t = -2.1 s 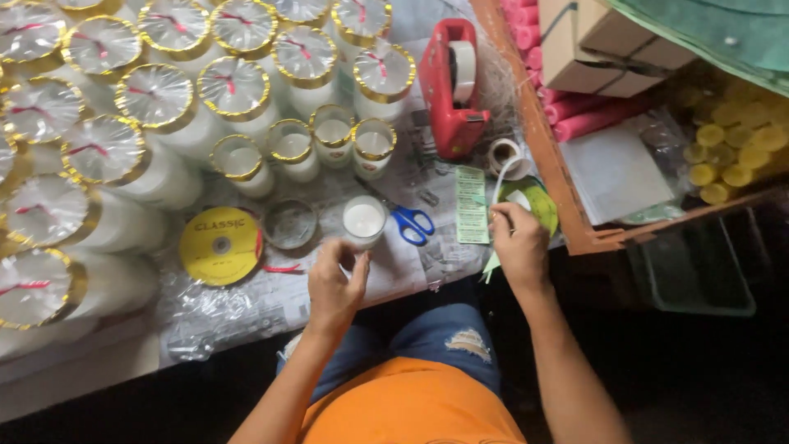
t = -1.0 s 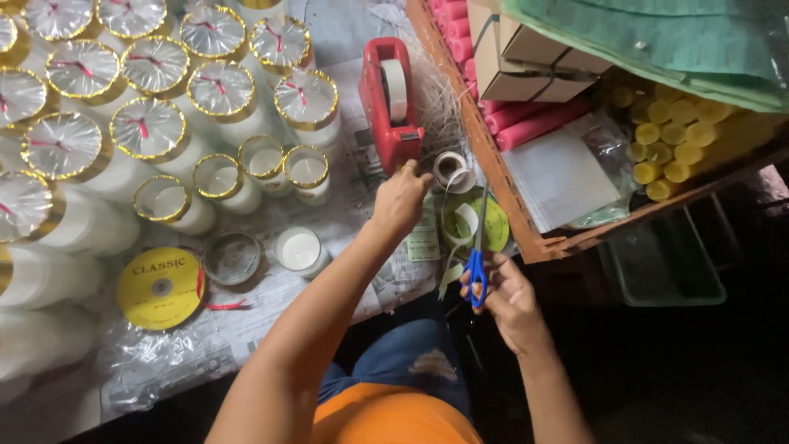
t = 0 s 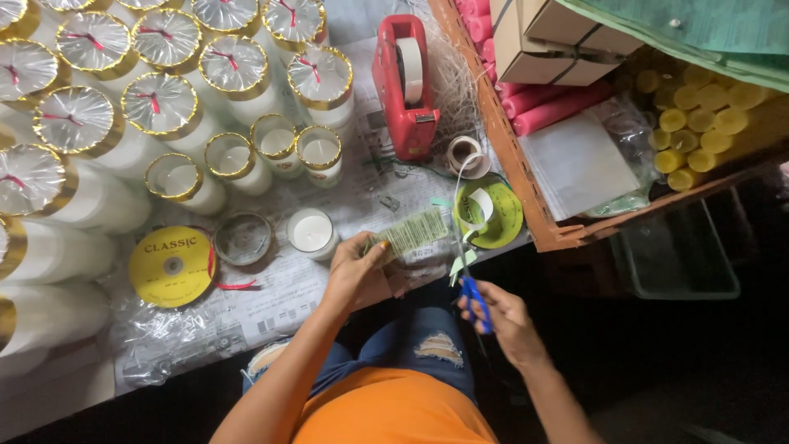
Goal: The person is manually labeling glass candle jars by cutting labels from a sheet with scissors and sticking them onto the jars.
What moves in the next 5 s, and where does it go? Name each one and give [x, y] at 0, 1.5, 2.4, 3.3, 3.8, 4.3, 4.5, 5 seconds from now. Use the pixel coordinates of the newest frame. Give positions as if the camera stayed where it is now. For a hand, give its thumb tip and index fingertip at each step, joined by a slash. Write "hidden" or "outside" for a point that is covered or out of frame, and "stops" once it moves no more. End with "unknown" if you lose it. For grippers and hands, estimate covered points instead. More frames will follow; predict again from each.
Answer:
blue-handled scissors: [469, 284] [450, 272] [452, 273] [451, 262] [449, 263] [452, 264] [463, 253] [462, 257]
green printed label strip: [413, 233] [410, 230] [410, 233] [413, 237] [405, 233] [391, 249] [390, 254] [410, 211]
left hand: [386, 243]/[383, 250] [388, 238]/[390, 243] [390, 241]/[391, 244] [393, 243]/[395, 247] [394, 236]/[392, 239] [376, 254]/[373, 253] [373, 261]/[369, 268] [393, 219]/[394, 222]
right hand: [478, 301]/[464, 283] [463, 284]/[447, 275] [459, 289]/[452, 276] [458, 278]/[448, 268] [449, 272]/[446, 259] [458, 273]/[448, 254] [471, 258]/[460, 246] [481, 270]/[465, 267]

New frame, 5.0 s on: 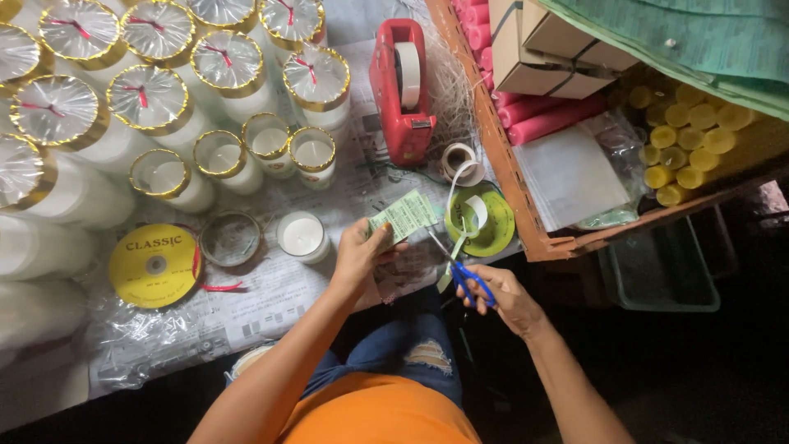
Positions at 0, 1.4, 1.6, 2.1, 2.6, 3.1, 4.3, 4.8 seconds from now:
blue-handled scissors: [455, 266] [444, 257] [444, 257] [445, 246] [493, 204] [493, 210] [438, 267] [438, 267]
green printed label strip: [403, 217] [410, 233] [410, 232] [401, 237] [383, 232] [383, 231] [405, 222] [407, 225]
left hand: [386, 225]/[387, 227] [404, 235]/[403, 238] [406, 235]/[407, 237] [393, 239]/[386, 243] [376, 248]/[370, 215] [373, 240]/[369, 207] [399, 223]/[398, 223] [401, 224]/[400, 224]
right hand: [472, 279]/[456, 276] [453, 271]/[444, 258] [450, 273]/[444, 259] [449, 261]/[444, 244] [498, 222]/[503, 211] [495, 225]/[502, 213] [447, 281]/[436, 268] [444, 282]/[436, 270]

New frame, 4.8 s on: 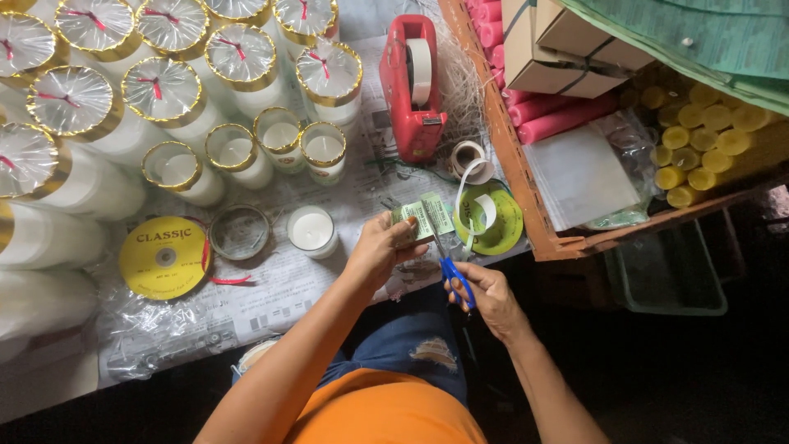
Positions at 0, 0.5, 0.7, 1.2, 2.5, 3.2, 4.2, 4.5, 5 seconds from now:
blue-handled scissors: [446, 264] [447, 254] [446, 249] [446, 241] [437, 256] [441, 246] [476, 222] [488, 213] [488, 213]
green printed label strip: [415, 222] [422, 226] [422, 224] [418, 220] [407, 211] [418, 219] [410, 250] [404, 260] [421, 244]
left hand: [410, 221]/[408, 221] [420, 224]/[419, 224] [421, 222]/[419, 223] [404, 229]/[404, 229] [406, 215]/[405, 220] [421, 222]/[418, 228] [406, 252]/[396, 252] [400, 266]/[395, 259] [324, 250]/[292, 214]
right hand: [452, 280]/[444, 268] [452, 270]/[444, 258] [450, 266]/[444, 256] [451, 256]/[448, 246] [444, 270]/[435, 260] [446, 260]/[438, 254] [485, 216]/[478, 212] [410, 256]/[404, 253] [430, 243]/[432, 238]

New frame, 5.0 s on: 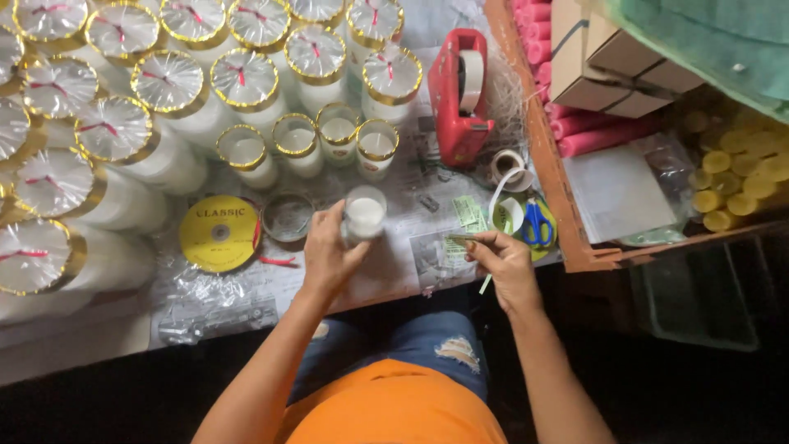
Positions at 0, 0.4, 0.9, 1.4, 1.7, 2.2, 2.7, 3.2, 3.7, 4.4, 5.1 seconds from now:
green printed label strip: [460, 244] [406, 237] [408, 231] [407, 230] [400, 231] [392, 233] [388, 233] [395, 228] [388, 247] [391, 238] [392, 211]
small glass candle jar with plain rim: [364, 213] [400, 218] [407, 217] [406, 216] [397, 215] [387, 219] [386, 219] [389, 216] [389, 229] [378, 228] [375, 207]
left hand: [369, 241]/[344, 204] [392, 217]/[408, 209] [405, 233]/[392, 189] [409, 234]/[391, 189] [398, 232]/[376, 190] [391, 237]/[366, 195] [388, 238]/[364, 195] [394, 230]/[363, 187] [388, 248]/[374, 204] [377, 251]/[369, 217] [386, 226]/[361, 203]
right hand: [470, 244]/[471, 239] [417, 236]/[423, 235] [420, 232]/[431, 235] [418, 231]/[430, 234] [469, 178]/[468, 181] [483, 124]/[483, 123] [469, 158]/[469, 160] [416, 228]/[416, 229] [404, 242]/[422, 227] [487, 122]/[488, 120] [462, 161]/[462, 166]

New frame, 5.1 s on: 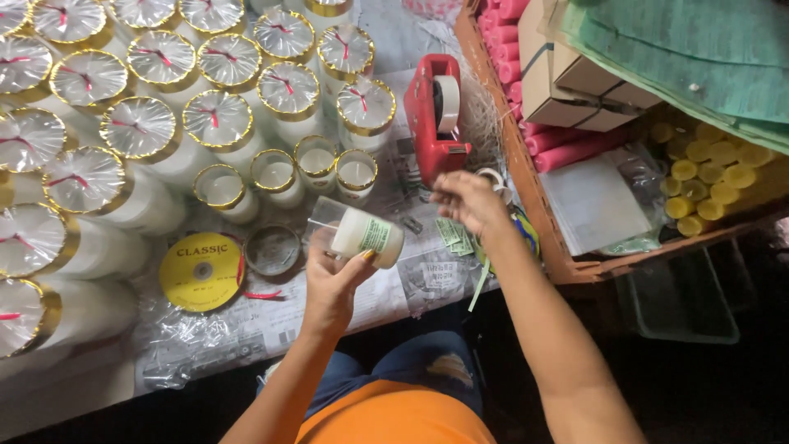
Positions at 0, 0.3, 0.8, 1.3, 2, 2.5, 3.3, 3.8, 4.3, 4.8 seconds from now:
small glass candle jar with plain rim: [357, 233] [354, 228] [350, 244] [337, 239] [375, 223] stops
small round sticker: hidden hidden hidden hidden hidden hidden hidden [478, 216] [430, 258] [466, 265]
left hand: [370, 253]/[343, 230] [377, 249]/[326, 218] [380, 267]/[317, 227] [356, 259]/[309, 229] [364, 270]/[350, 245] [495, 225]/[494, 228] [491, 225]/[492, 218] [495, 214]/[490, 201] [415, 283]/[427, 262] [373, 259]/[344, 212]
right hand: [441, 180]/[441, 185] [411, 248]/[406, 259] [389, 245]/[392, 257] [358, 265]/[372, 270] [486, 186]/[497, 206] [503, 244]/[508, 217] [505, 214]/[503, 218] [557, 193]/[555, 194] [444, 259]/[439, 254] [475, 271]/[479, 269]

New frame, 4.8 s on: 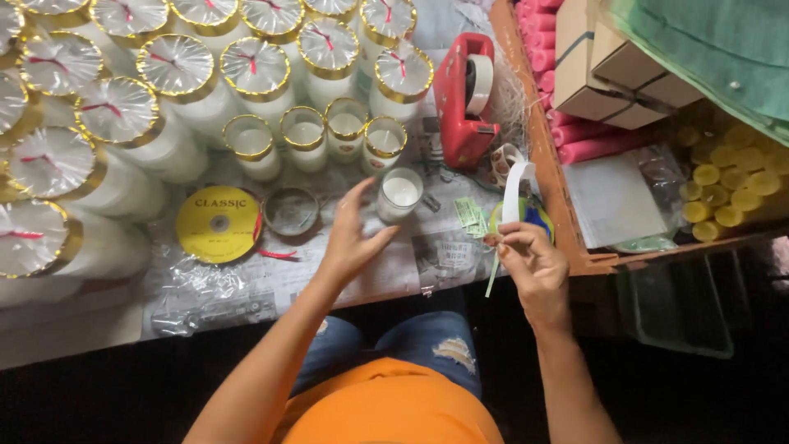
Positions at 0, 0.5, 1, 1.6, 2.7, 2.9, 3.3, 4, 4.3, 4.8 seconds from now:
small glass candle jar with plain rim: [399, 195] [399, 237] [383, 238] [387, 234] [397, 204] stops
small round sticker: [491, 239] [417, 233] [393, 226] [395, 237] hidden hidden hidden hidden hidden hidden
gold tape roll: [291, 212] [291, 212] [291, 212] [291, 212] [291, 212] [291, 212] [297, 215] [324, 258] [348, 243] [363, 255]
left hand: [395, 227]/[372, 178] [381, 210]/[405, 199] [368, 208]/[394, 197] [380, 214]/[398, 190] [332, 249]/[332, 237] [286, 249]/[290, 228] [282, 232]/[286, 232] [285, 259]/[293, 255] [318, 253]/[326, 245] [367, 276]/[365, 270]
right hand: [499, 246]/[503, 245] [431, 229]/[427, 230] [397, 222]/[399, 225] [390, 238]/[395, 202] [494, 222]/[499, 215] [544, 203]/[535, 179] [530, 245]/[539, 230] [406, 231]/[453, 200] [376, 223]/[408, 182] [398, 268]/[389, 238]

